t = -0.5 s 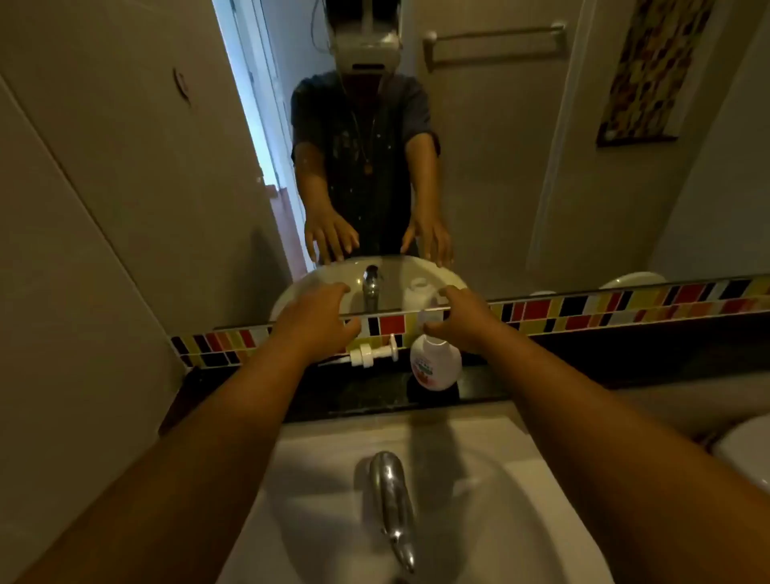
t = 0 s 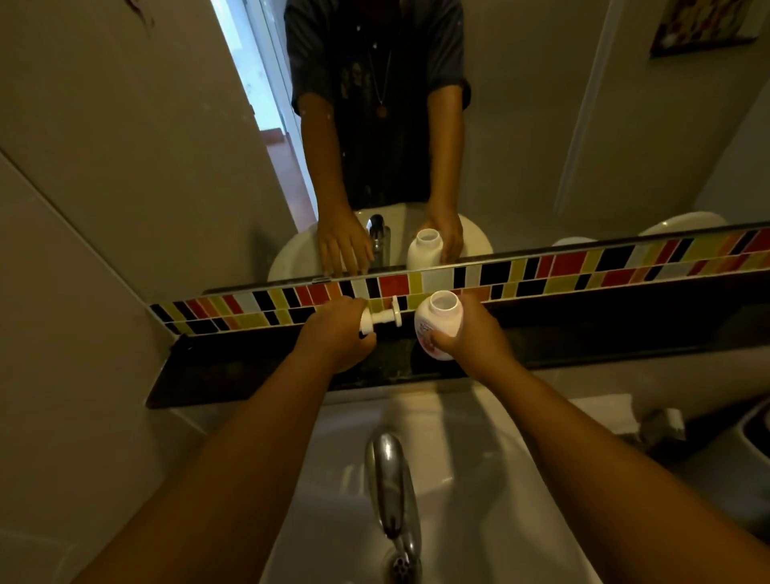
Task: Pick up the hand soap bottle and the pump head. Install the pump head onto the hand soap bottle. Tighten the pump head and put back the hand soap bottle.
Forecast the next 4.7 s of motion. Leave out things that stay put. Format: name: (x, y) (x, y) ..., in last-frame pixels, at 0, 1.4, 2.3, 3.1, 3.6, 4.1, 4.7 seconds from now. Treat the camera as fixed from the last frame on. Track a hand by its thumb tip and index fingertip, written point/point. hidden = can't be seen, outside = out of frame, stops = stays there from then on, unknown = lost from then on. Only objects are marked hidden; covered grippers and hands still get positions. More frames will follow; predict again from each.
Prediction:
white hand soap bottle: (438, 326) (436, 325) (436, 329) (423, 332) (408, 337) stops
white pump head: (377, 318) (389, 225) (438, 268) (423, 291) (403, 295) stops
left hand: (376, 336)/(367, 309) (404, 246)/(389, 226) (447, 295)/(436, 258) (421, 339)/(419, 301) (404, 344)/(399, 307) stops
right hand: (424, 331)/(442, 304) (425, 335)/(439, 299) (421, 333)/(443, 298) (415, 343)/(416, 297) (404, 314)/(402, 287) (407, 325)/(414, 284) (396, 329)/(404, 289)

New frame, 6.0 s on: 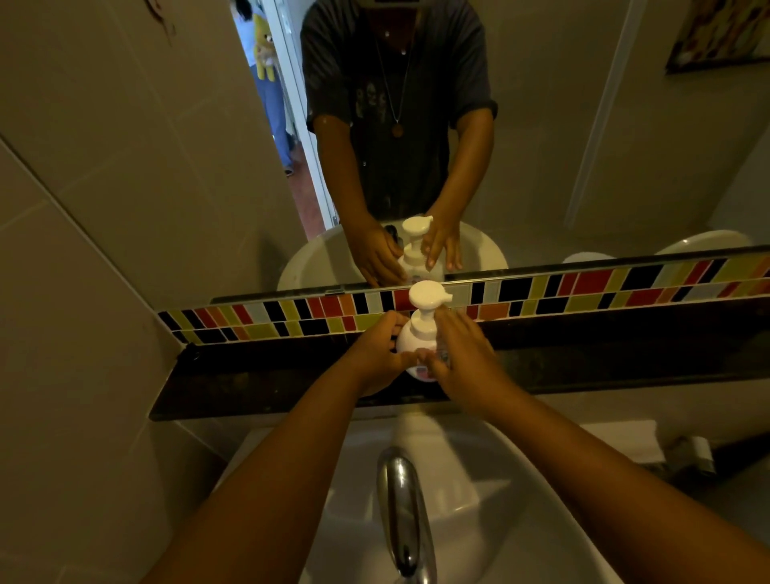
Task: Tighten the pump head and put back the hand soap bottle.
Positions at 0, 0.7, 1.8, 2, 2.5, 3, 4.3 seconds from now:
white hand soap bottle: (420, 352) (423, 349) (424, 349) (423, 350) (393, 345) (371, 335) (373, 331)
white pump head: (426, 309) (427, 309) (425, 306) (424, 306) (390, 303) (365, 292) (369, 288)
left hand: (430, 356)/(418, 324) (428, 357)/(417, 326) (423, 353)/(415, 323) (423, 354)/(414, 323) (387, 352)/(381, 318) (364, 340)/(360, 311) (366, 335)/(358, 302)
right hand: (414, 350)/(428, 309) (412, 331)/(430, 310) (412, 329)/(416, 296) (411, 328)/(419, 293) (399, 355)/(402, 308) (361, 317)/(377, 265) (375, 334)/(391, 313)

